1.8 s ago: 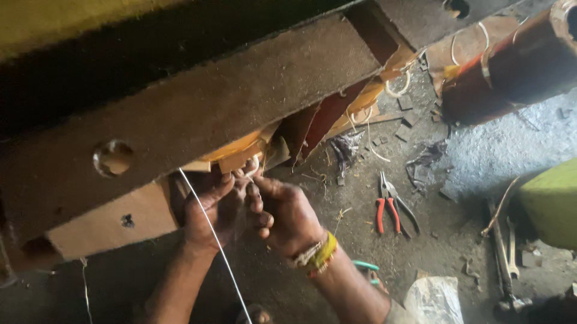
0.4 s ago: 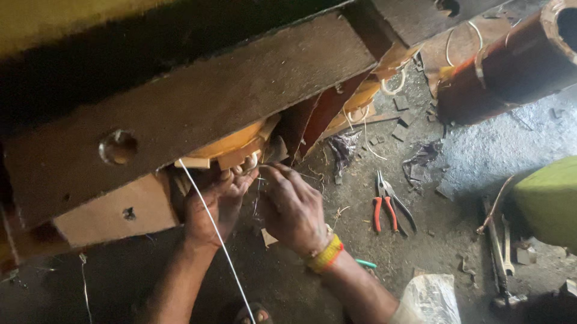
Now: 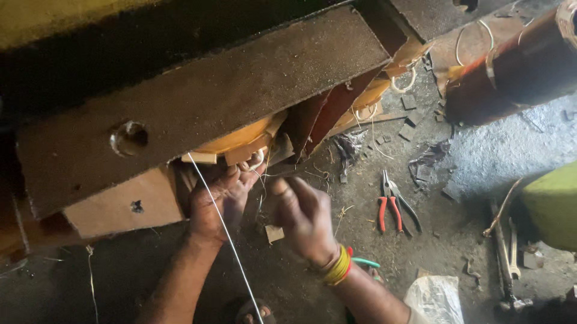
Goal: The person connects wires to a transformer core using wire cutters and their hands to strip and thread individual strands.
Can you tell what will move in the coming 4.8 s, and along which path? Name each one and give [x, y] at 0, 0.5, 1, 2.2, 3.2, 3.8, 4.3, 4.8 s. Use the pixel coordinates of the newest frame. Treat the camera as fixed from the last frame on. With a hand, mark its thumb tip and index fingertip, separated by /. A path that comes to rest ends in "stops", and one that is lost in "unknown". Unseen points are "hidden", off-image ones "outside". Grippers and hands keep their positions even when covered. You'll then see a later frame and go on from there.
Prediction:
green-handled wire cutters: [364, 265] [364, 265] [364, 265] [364, 265] [340, 211] [310, 171] [311, 167] [398, 260]
thin silver lead wire: [262, 191] [263, 190] [257, 191] hidden [270, 174] [279, 163] [285, 164] [286, 163]
left hand: [230, 170]/[241, 145] [228, 171]/[243, 155] [228, 169]/[239, 152] [233, 168]/[262, 154] [275, 185]/[273, 149] [277, 175]/[275, 170] [281, 175]/[282, 172] [285, 163]/[274, 142]
right hand: [284, 181]/[274, 191] [285, 171]/[257, 191] [257, 191]/[262, 173] [275, 172]/[266, 183] [363, 228]/[358, 221] [319, 189]/[312, 167] [326, 177]/[314, 158] [397, 276]/[398, 271]

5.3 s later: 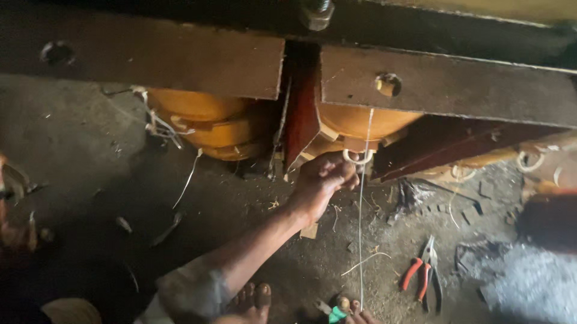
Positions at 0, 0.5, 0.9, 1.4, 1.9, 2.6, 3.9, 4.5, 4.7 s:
green-handled wire cutters: [335, 314] [354, 308] [350, 292] [275, 258] stops
thin silver lead wire: hidden hidden [257, 159] [228, 156] [205, 148] [200, 156] [207, 154] [213, 151] [206, 154]
thin silver lead wire: [188, 180] [188, 180] [188, 180] [188, 180] [188, 180] [188, 180] [188, 180] [188, 180] [198, 157]
left hand: [353, 169]/[353, 162] [265, 158]/[259, 154] [252, 162]/[255, 166] [242, 193]/[247, 195] [230, 198]/[238, 197] [228, 201]/[234, 199] [229, 206]/[233, 202] [170, 228]/[165, 216] [196, 166]/[187, 162]
right hand: [346, 313]/[347, 309] [343, 305]/[342, 298] [344, 307]/[343, 299] [359, 294]/[359, 283] [231, 156]/[232, 153] [235, 142]/[237, 142] [230, 150]/[234, 147] [231, 181]/[226, 194] [224, 188]/[222, 206]

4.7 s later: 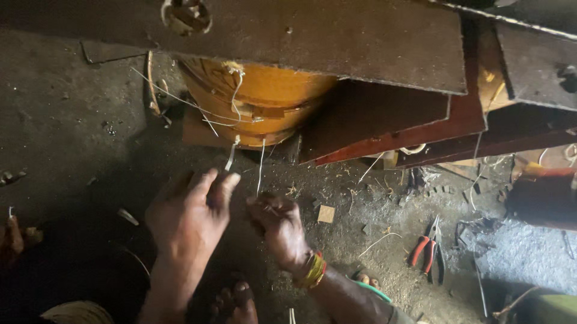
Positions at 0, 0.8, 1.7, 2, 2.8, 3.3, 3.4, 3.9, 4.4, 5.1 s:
green-handled wire cutters: [371, 290] [371, 290] [389, 295] [394, 296] [362, 252] [393, 235] [397, 232] [405, 231] [406, 230] [398, 209]
long doubled white sleeving: [292, 317] [292, 317] hidden hidden outside outside [306, 322] [304, 322] [307, 322] [298, 284]
thin silver lead wire: [229, 164] [234, 175] [237, 171] [246, 182] [230, 167] stops
left hand: [232, 176]/[218, 171] [190, 171]/[200, 175] [238, 140]/[235, 136] [233, 145]/[240, 146] [319, 320]/outside [312, 282]/[319, 292] [311, 283]/[317, 292] [312, 284]/[316, 295] [315, 286]/[318, 299] [313, 266]/[314, 266]
right hand: [256, 195]/[254, 214] [380, 280]/[381, 272] [373, 255]/[375, 234] [348, 288]/[355, 258] [354, 275]/[353, 259] [333, 264]/[329, 252] [329, 266]/[326, 249] [326, 266]/[324, 249] [325, 265]/[322, 251] [337, 225]/[337, 213]

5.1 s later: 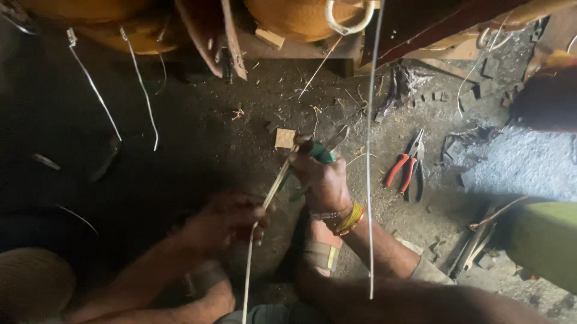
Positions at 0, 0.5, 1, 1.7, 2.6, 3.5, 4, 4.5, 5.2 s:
green-handled wire cutters: [319, 153] [322, 153] [319, 158] [298, 196] [279, 213] [285, 226] [287, 230] [296, 232] [303, 247]
long doubled white sleeving: [254, 227] [245, 228] [244, 240] [238, 230] [235, 235] [232, 237] [233, 247] [233, 256] [235, 273]
left hand: [261, 211]/[266, 210] [263, 224]/[269, 223] [257, 230]/[263, 225] [243, 218]/[244, 212] [238, 217]/[242, 217] [238, 229]/[254, 208] [243, 240]/[265, 221] [249, 251]/[270, 233] [262, 267]/[285, 242]
right hand: [292, 164]/[293, 149] [299, 161]/[299, 144] [295, 166]/[295, 151] [295, 213]/[288, 209] [270, 247]/[275, 224] [280, 244]/[292, 235] [281, 249]/[294, 239] [289, 247]/[285, 221] [291, 268]/[278, 241]

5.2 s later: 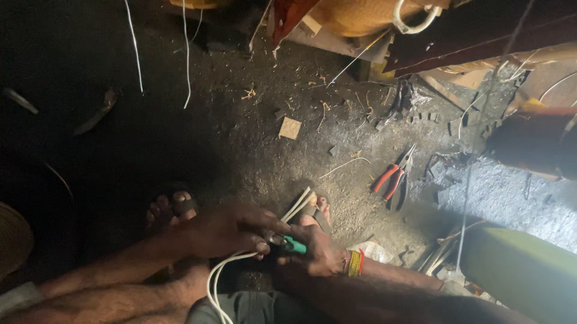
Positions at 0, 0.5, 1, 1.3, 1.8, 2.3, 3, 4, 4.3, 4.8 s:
green-handled wire cutters: [291, 244] [296, 243] [304, 207] [282, 205] stops
long doubled white sleeving: [234, 257] [233, 259] [236, 244] stops
short white sleeve piece: hidden hidden [271, 159] [223, 147] hidden hidden [162, 147] [189, 126] [210, 39] [210, 21]
short white sleeve piece: hidden hidden [266, 159] [221, 146] [193, 165] [154, 82] [154, 101] [162, 26] outside [194, 39]
thin silver lead wire: [188, 52] [188, 52] [188, 52] [188, 52] [188, 52] [189, 48] [199, 49] [209, 50] [207, 45] [213, 44]
left hand: [268, 252]/[293, 231] [268, 251]/[295, 229] [255, 220]/[272, 201] [218, 206]/[227, 191] [209, 147]/[212, 154] [181, 67]/[189, 61] [193, 119]/[202, 113] [205, 87]/[213, 85] [220, 9]/[221, 1] [218, 47]/[229, 40]
right hand: [284, 260]/[272, 234] [296, 260]/[282, 236] [308, 235]/[318, 196] [325, 226]/[326, 189] [243, 74]/[231, 96] [196, 67]/[197, 61] [204, 79]/[211, 66] [249, 35]/[227, 44] [213, 67]/[227, 53] [209, 44]/[224, 21]

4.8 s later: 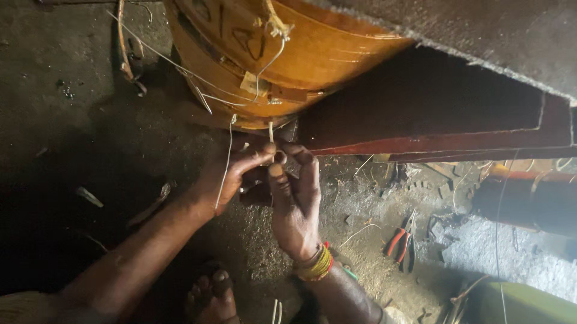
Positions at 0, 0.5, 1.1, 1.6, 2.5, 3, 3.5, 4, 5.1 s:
short white sleeve piece: [271, 147] [257, 157] [257, 145] [257, 137] stops
short white sleeve piece: [245, 148] [238, 144] [229, 138] [222, 133] [174, 215] [197, 233] [193, 246] [189, 248] [214, 192]
thin silver lead wire: [271, 160] [257, 166] [256, 161] [253, 162] [256, 146] [256, 146] [256, 146] [256, 146] hidden
thin silver lead wire: [226, 166] [226, 166] [226, 166] [226, 166] [214, 159] [217, 167] [215, 168] [216, 168] [223, 148]
left hand: [266, 154]/[270, 145] [264, 145]/[273, 147] [264, 150]/[271, 159] [255, 133]/[267, 151] [175, 191]/[183, 176] [205, 214]/[208, 206] [203, 213]/[209, 205] [205, 213]/[209, 210] [219, 161]/[226, 164]
right hand: [276, 167]/[282, 146] [255, 201]/[248, 199] [252, 201]/[249, 200] [248, 204]/[245, 204] [217, 155]/[213, 156] [216, 164]/[216, 160] [214, 166]/[212, 161] [217, 164]/[213, 163] [228, 123]/[222, 128]

